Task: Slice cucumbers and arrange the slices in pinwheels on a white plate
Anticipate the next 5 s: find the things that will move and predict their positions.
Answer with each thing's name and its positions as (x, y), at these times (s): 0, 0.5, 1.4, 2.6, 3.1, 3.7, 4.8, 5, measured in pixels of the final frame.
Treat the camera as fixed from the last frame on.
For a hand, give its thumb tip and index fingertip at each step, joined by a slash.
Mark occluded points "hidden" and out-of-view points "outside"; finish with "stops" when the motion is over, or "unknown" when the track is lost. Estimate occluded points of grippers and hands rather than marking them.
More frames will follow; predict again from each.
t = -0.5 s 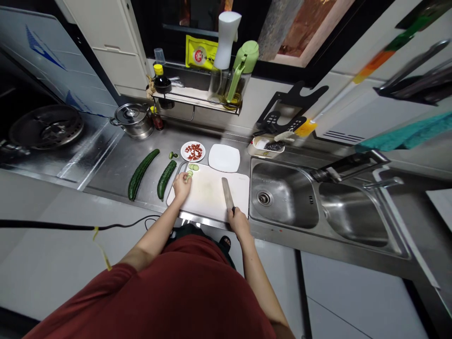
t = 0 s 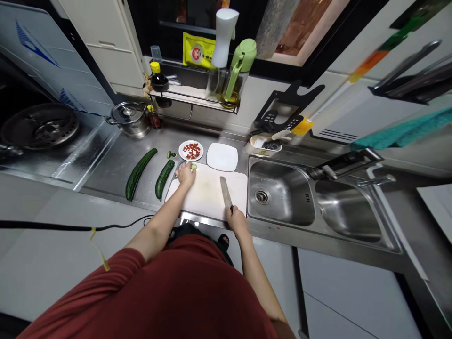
kitchen knife with black handle: (227, 196) (226, 196) (227, 196) (215, 200) (214, 201) (213, 198) stops
round cucumber slice: (194, 167) (194, 166) (204, 180) stops
left hand: (193, 169)/(192, 165) (193, 169)/(192, 165) (202, 176)/(206, 177) stops
right hand: (228, 208)/(231, 211) (228, 208)/(230, 211) (228, 208)/(231, 211) (219, 213)/(223, 214) (219, 214)/(222, 215) (218, 211)/(221, 212) stops

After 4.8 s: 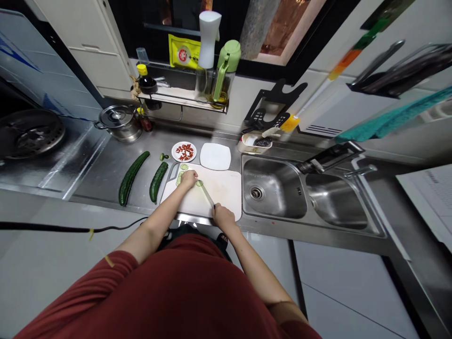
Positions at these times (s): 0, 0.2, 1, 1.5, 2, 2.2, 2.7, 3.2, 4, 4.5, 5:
kitchen knife with black handle: (208, 196) (208, 196) (209, 198) (209, 198) (208, 197) (209, 199) (211, 203) (215, 201) (222, 197) stops
round cucumber slice: (198, 183) (199, 184) (199, 183) (200, 184) (200, 183) (200, 183) (201, 183) (200, 183) (200, 182) (199, 188) (180, 186)
left hand: (197, 180)/(197, 177) (197, 180)/(197, 177) (197, 180)/(197, 178) (197, 180)/(197, 177) (197, 180)/(197, 178) (196, 179)/(197, 177) (198, 182)/(199, 180) (198, 183)/(199, 180) (199, 184)/(199, 181) (199, 188)/(197, 188) (180, 187)/(178, 184)
right hand: (214, 209)/(217, 210) (215, 209)/(217, 210) (216, 212)/(218, 213) (215, 211)/(217, 212) (214, 209)/(216, 210) (215, 212)/(218, 213) (218, 218)/(221, 220) (220, 217)/(223, 218) (224, 209)/(228, 212) stops

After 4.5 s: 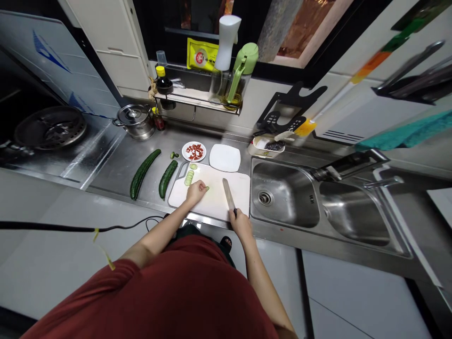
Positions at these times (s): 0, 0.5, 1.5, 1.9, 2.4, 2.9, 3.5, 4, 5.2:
kitchen knife with black handle: (230, 198) (229, 198) (230, 197) (230, 197) (230, 197) (229, 196) (230, 196) (229, 195) (218, 199)
round cucumber slice: (207, 187) (188, 185) hidden hidden hidden hidden (186, 185) stops
round cucumber slice: (194, 167) (194, 167) (194, 167) (194, 167) (194, 166) (203, 173) (208, 180) stops
left hand: (207, 188)/(205, 188) (188, 185)/(187, 183) (195, 174)/(193, 167) (193, 170)/(192, 165) (193, 169)/(193, 165) (200, 173)/(201, 171) (205, 179)/(208, 178) stops

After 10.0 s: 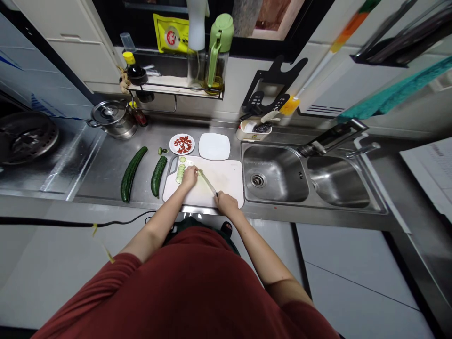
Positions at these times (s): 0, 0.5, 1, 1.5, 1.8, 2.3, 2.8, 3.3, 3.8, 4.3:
round cucumber slice: (200, 172) (200, 172) (201, 172) (199, 172) (189, 178) (180, 181) (180, 181) (181, 182) (181, 182) hidden
round cucumber slice: (182, 159) (182, 159) (182, 159) (182, 159) (182, 159) (182, 159) (182, 159) (182, 159) (184, 160) (198, 169)
left hand: (195, 173)/(198, 171) (196, 173)/(199, 170) (198, 173)/(199, 171) (197, 172)/(198, 172) (187, 178)/(188, 176) (177, 183)/(177, 179) (184, 176)/(183, 170) (182, 161)/(180, 158) (181, 161)/(181, 159) (196, 169)/(196, 167)

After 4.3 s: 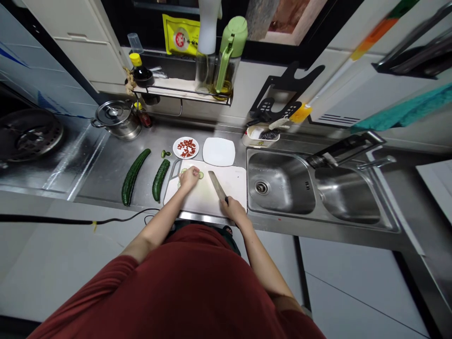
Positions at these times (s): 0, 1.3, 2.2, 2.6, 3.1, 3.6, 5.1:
right hand: (222, 200)/(225, 203) (219, 206)/(223, 207) (219, 205)/(223, 204) (219, 206)/(223, 206) (223, 211)/(227, 211) (221, 207)/(225, 208) (221, 207)/(224, 207)

